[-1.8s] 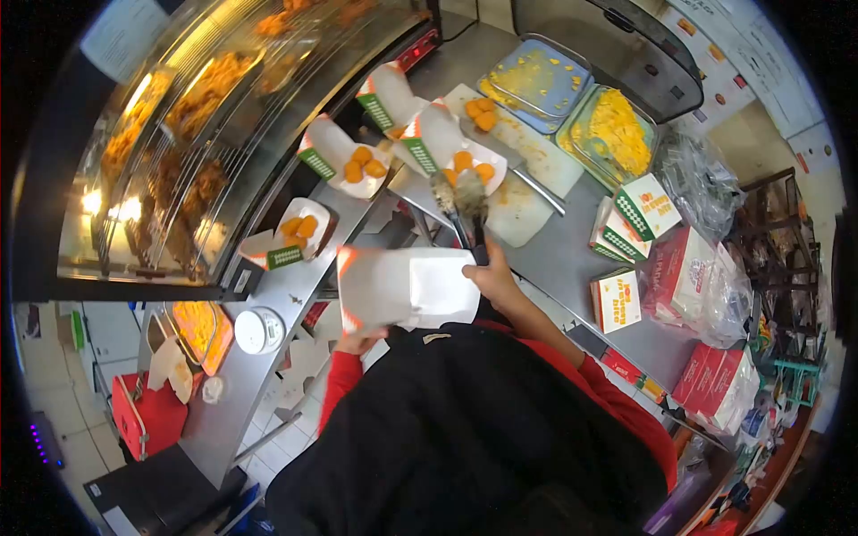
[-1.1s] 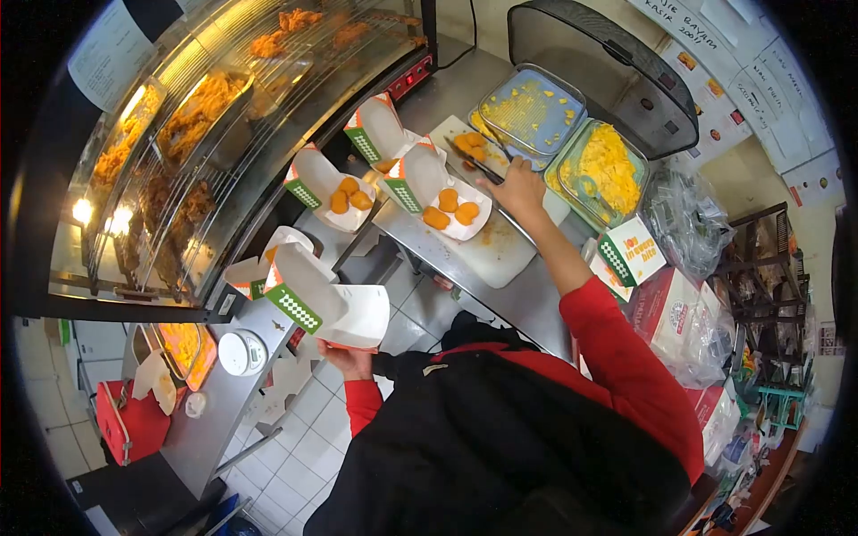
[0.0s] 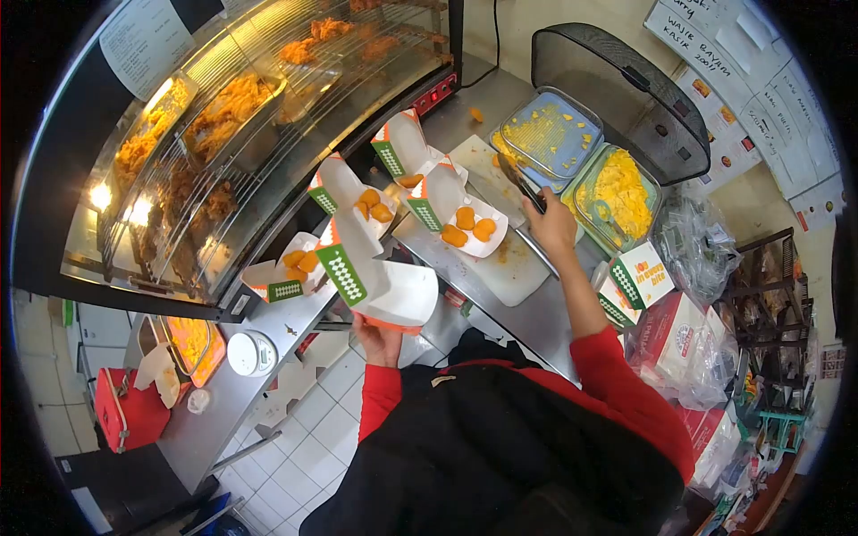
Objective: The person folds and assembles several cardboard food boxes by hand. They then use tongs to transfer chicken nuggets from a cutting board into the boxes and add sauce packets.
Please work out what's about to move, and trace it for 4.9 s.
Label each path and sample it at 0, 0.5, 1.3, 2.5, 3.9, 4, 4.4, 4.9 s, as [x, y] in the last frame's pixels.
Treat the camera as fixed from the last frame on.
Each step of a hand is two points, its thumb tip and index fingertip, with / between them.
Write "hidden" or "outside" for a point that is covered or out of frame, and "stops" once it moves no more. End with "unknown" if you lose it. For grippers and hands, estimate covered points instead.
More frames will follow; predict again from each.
white cardboard food box with green and orange trim: [375, 279] [398, 259] [345, 236] [346, 206] [341, 219] [350, 219] [343, 257] [361, 304]
metal tongs with black handles: [520, 181] [510, 143] [485, 86] [490, 48] [504, 126] [484, 137] [508, 169] [527, 209]
chicken nugget: [452, 234] [404, 298] [369, 263] [370, 225] [377, 240] [389, 240] [393, 274] [394, 336]
chicken nugget: [476, 115] [476, 115] [476, 115] [478, 49] [350, 243] [361, 241] [370, 266] [383, 315]
chicken nugget: [497, 161] [497, 161] [497, 161] [497, 161] [465, 124] [427, 138] [349, 288] [360, 328]
left hand: [353, 313]/[367, 285] [372, 289]/[388, 260] [317, 237]/[337, 225] [316, 221]/[341, 208] [309, 257]/[331, 227] [318, 256]/[343, 226] [320, 283]/[354, 239] [340, 325]/[357, 298]
right hand: [524, 202]/[539, 196] [511, 169]/[537, 153] [487, 101]/[504, 85] [501, 62]/[510, 52] [518, 147]/[530, 128] [493, 161]/[504, 133] [510, 212]/[533, 172] [520, 245]/[542, 218]

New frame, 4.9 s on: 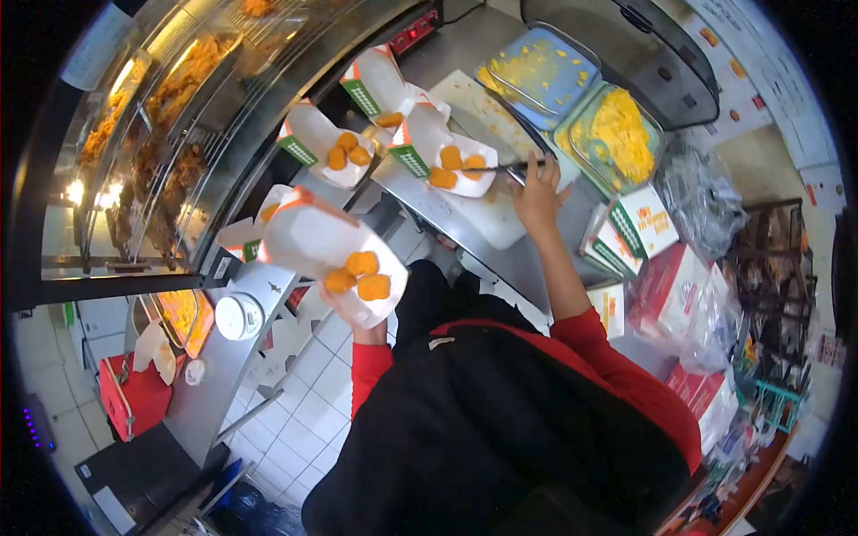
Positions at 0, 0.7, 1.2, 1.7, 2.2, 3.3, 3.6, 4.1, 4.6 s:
white cardboard food box with green and orange trim: [335, 255] [542, 202] [532, 193] stops
metal tongs with black handles: [516, 145] [503, 156] stops
chicken nugget: [374, 287] [519, 233] [511, 216] stops
chicken nugget: [362, 264] [539, 228] [532, 213] stops
chicken nugget: [339, 280] [528, 212] [515, 196] stops
green and red sauce packets: hidden hidden hidden [745, 349] [745, 344] [651, 327] [469, 248] [425, 207] [340, 180]
green and red sauce packet: hidden hidden hidden hidden hidden [658, 310] [549, 205] [538, 147] [463, 147]
left hand: [316, 278]/[334, 248] [435, 171]/[425, 164] [529, 287]/[510, 260] unknown
right hand: [510, 184]/[533, 154] [543, 239]/[540, 233] [580, 335]/[581, 307] [735, 376]/[736, 372] [740, 348]/[742, 344] [692, 336]/[689, 330] [569, 218]/[570, 202] [505, 140]/[521, 143] [445, 57]/[447, 64]

